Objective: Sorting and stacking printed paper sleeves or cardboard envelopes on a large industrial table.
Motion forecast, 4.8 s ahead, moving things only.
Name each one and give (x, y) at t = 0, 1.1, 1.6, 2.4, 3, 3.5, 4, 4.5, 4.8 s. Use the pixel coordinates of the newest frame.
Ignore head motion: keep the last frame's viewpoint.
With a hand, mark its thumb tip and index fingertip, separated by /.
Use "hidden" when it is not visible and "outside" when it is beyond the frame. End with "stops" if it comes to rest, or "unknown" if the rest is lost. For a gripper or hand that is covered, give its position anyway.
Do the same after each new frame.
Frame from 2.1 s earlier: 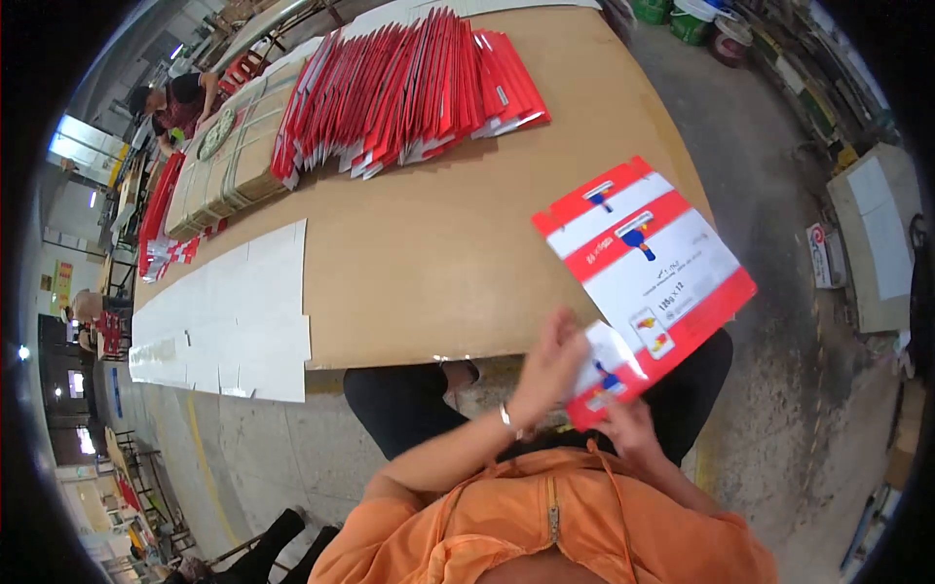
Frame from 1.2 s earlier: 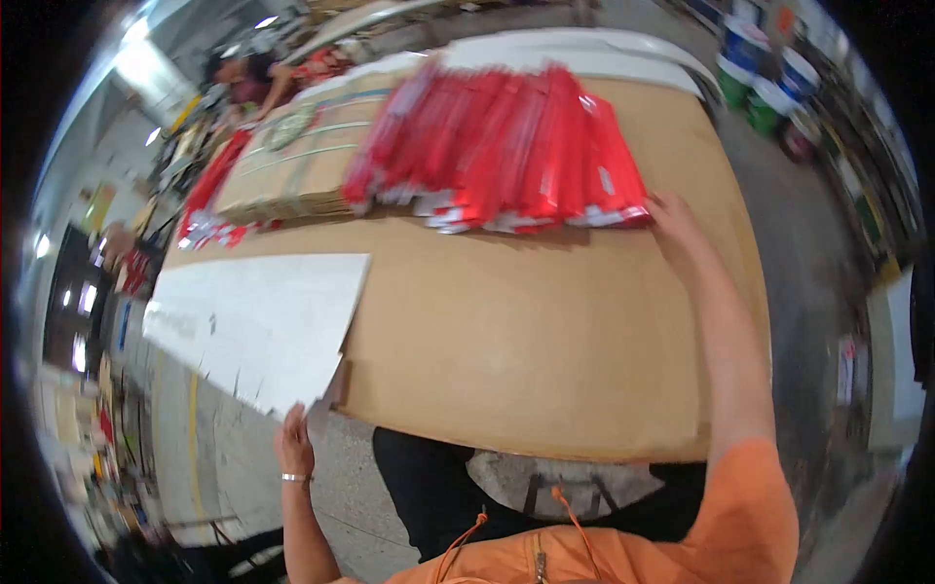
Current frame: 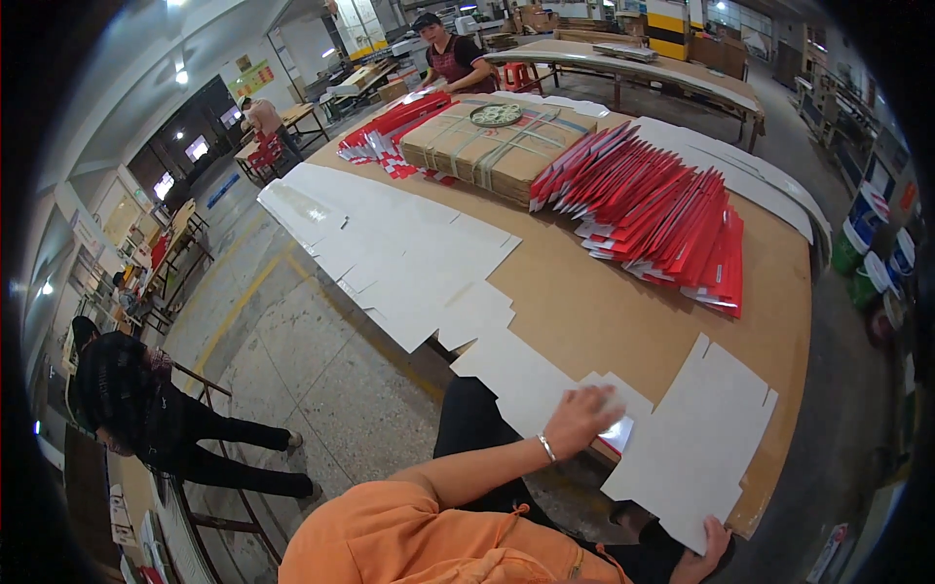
red and white printed carton sleeve: (650, 431) (698, 451) (676, 416) (668, 420) (674, 421) (693, 427) stops
left hand: (603, 434)/(618, 410) (634, 519)/(679, 471) (543, 439)/(572, 427) (528, 432)/(570, 393) (582, 366)/(581, 345) (610, 439)/(633, 409) (611, 439)/(630, 409) (605, 450)/(641, 412) (607, 447)/(639, 408)
right hand: (704, 530)/(716, 519) (715, 499)/(728, 486) (722, 483)/(723, 451) (621, 485)/(641, 444) (631, 480)/(646, 443) (659, 477)/(648, 438) (646, 483)/(640, 448) (637, 486)/(648, 452) (637, 480)/(655, 442)

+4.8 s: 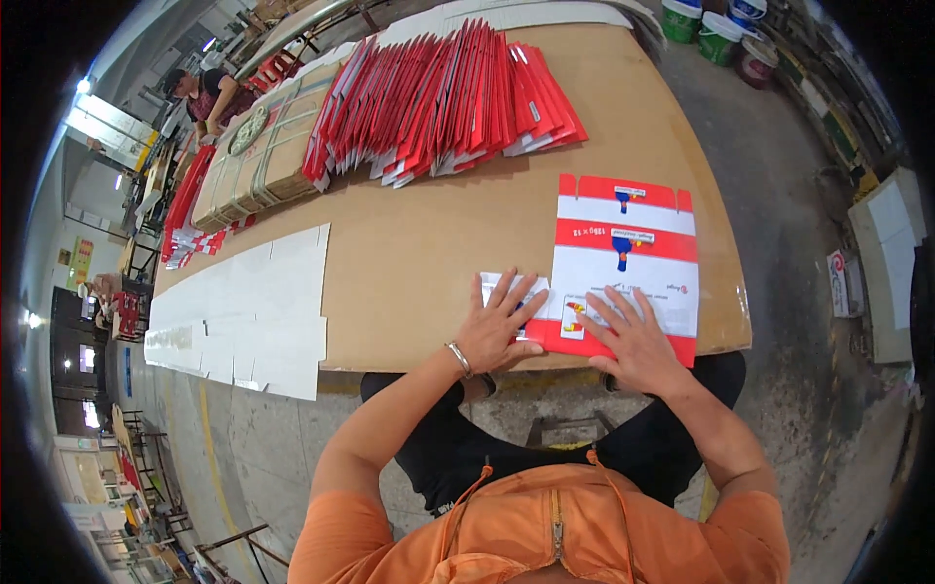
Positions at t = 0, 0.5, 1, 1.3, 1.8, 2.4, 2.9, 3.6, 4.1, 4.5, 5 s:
red and white printed carton sleeve: (617, 274) (617, 284) (672, 231) (627, 98) (564, 118) stops
red and white printed carton sleeve: (263, 311) (263, 311) (263, 311) (274, 316) (328, 341) (581, 344) (589, 331) (590, 303) (647, 334) (563, 297) (606, 297)
left hand: (541, 353)/(543, 296) (547, 275)/(521, 244) (376, 377)/(335, 332) (338, 407)/(298, 373) (413, 388)/(409, 374) (512, 379)/(515, 360) (584, 360)/(583, 346) (597, 339)/(600, 316) (636, 403)/(655, 344) (602, 411)/(617, 341) (491, 354)/(493, 347)
right hand: (592, 365)/(583, 319) (591, 399)/(592, 364) (766, 273)/(764, 249) (649, 121)/(645, 117) (507, 332)/(474, 307) (713, 386)/(707, 373) (702, 360)/(740, 337) (712, 345)/(731, 332) (666, 371)/(660, 356) (676, 323)/(661, 290) (698, 327)/(688, 288)

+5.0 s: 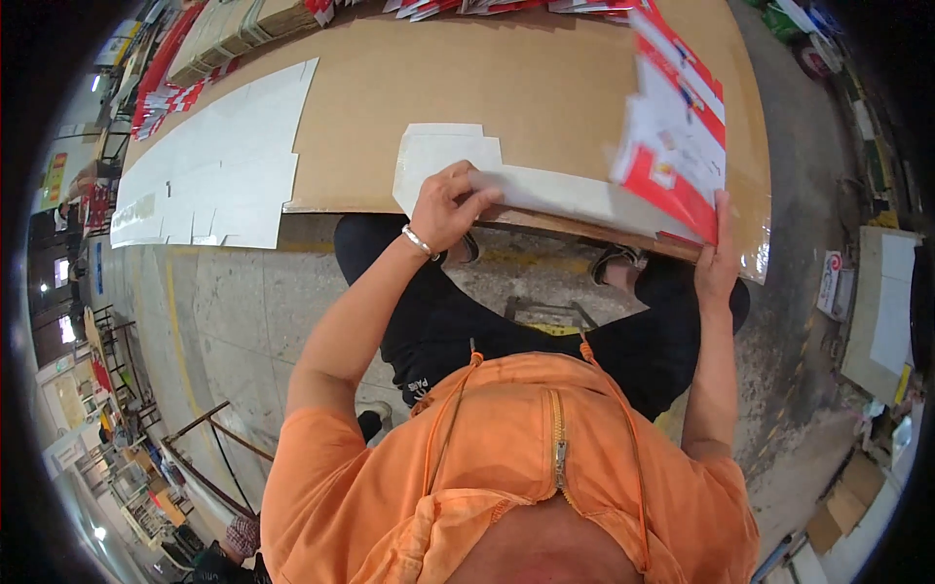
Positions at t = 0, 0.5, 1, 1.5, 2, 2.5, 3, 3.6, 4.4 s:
red and white printed carton sleeve: (650, 161) (621, 160) (618, 157) (642, 157) (643, 160) (639, 159) (670, 185) (706, 68) outside
red and white printed carton sleeve: (234, 158) (234, 158) (234, 158) (234, 158) (234, 158) (234, 158) (234, 158) (234, 158) (361, 103)
left hand: (494, 201)/(497, 194) (526, 234)/(513, 156) (436, 159)/(379, 138) (517, 194)/(540, 156) unknown
right hand: (718, 240)/(719, 195) (596, 245)/(597, 196) (589, 255)/(596, 202) (627, 228)/(596, 190) (620, 243)/(587, 205) (619, 245)/(587, 208) (596, 307)/(595, 280) (782, 126)/(782, 109) (475, 173)/(442, 131)

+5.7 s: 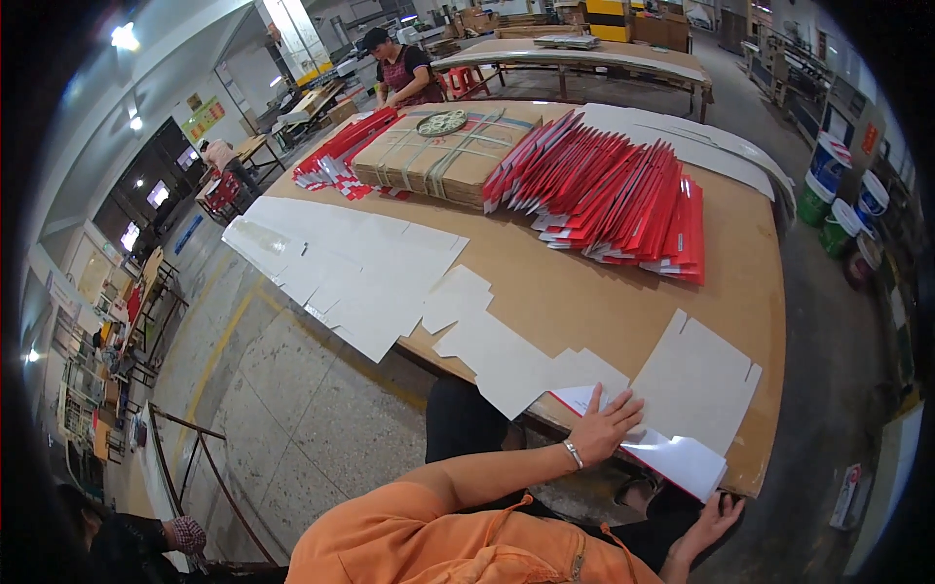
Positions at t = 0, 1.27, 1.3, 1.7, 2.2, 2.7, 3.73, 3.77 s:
red and white printed carton sleeve: (643, 394) (654, 420) (655, 420) (654, 394) (657, 396) (670, 396) (670, 403) (670, 404)
left hand: (623, 437)/(637, 410) (563, 401)/(565, 395) (566, 396)/(567, 390) (560, 441)/(576, 388) (545, 371)/(517, 343) (580, 424)/(603, 400) (591, 430)/(602, 389) (591, 430)/(602, 390)
right hand: (712, 496)/(738, 496) (718, 464)/(728, 423) (718, 464)/(728, 423) (613, 467)/(627, 422) (610, 473)/(626, 428) (652, 457)/(628, 421) (625, 459)/(622, 426) (623, 457)/(623, 424)

